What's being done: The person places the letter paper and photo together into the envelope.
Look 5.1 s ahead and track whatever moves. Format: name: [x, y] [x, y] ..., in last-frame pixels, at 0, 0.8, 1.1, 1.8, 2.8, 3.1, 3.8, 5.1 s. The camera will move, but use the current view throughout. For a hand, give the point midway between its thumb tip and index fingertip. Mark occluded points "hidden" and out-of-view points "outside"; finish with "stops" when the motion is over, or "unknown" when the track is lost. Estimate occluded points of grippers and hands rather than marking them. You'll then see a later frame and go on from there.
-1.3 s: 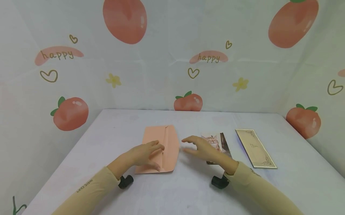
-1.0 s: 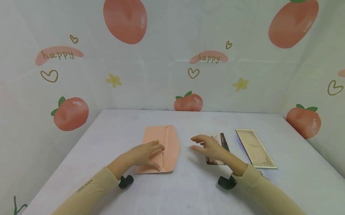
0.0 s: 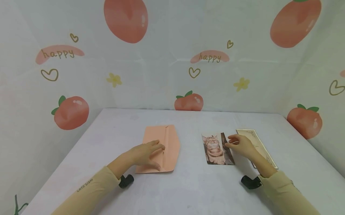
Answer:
cat photo: [218, 148] [218, 148] [218, 148] [217, 147] [214, 143] [213, 141] [210, 140] [200, 140]
right hand: [226, 143] [228, 148] [227, 148] [228, 145] [225, 136] [223, 135] [220, 133] [210, 132]

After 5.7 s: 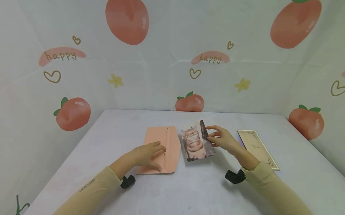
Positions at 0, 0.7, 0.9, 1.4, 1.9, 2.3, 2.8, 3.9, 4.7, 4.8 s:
cat photo: [197, 142] [192, 142] [191, 143] [188, 143] [186, 145] [184, 146] [182, 147] [177, 147] [172, 148] [171, 148]
right hand: [206, 134] [201, 134] [200, 134] [197, 135] [194, 136] [192, 137] [190, 139] [183, 141] [179, 140] [178, 140]

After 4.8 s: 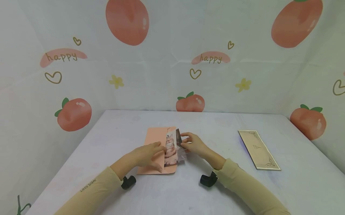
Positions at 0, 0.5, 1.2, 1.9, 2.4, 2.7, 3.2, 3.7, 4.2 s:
right hand: [179, 140] [176, 141] [172, 143] [169, 144] [167, 144] stops

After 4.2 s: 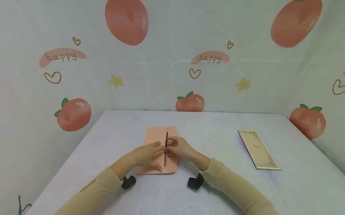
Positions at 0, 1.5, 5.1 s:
cream letter paper with ornate border: [258, 148] [258, 148] [252, 143]
right hand: [165, 144] [211, 138] [259, 137]

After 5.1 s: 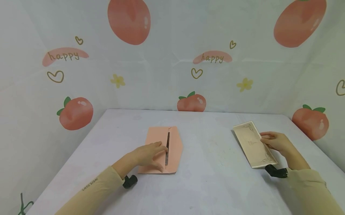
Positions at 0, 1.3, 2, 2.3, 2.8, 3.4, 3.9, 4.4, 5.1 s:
cream letter paper with ornate border: [254, 144] [236, 139] [229, 139] [227, 139] [222, 140] [216, 139] [211, 141] [206, 141] [200, 142]
right hand: [261, 138] [243, 132] [235, 133] [234, 132] [229, 132] [222, 132] [217, 132] [212, 133] [206, 135]

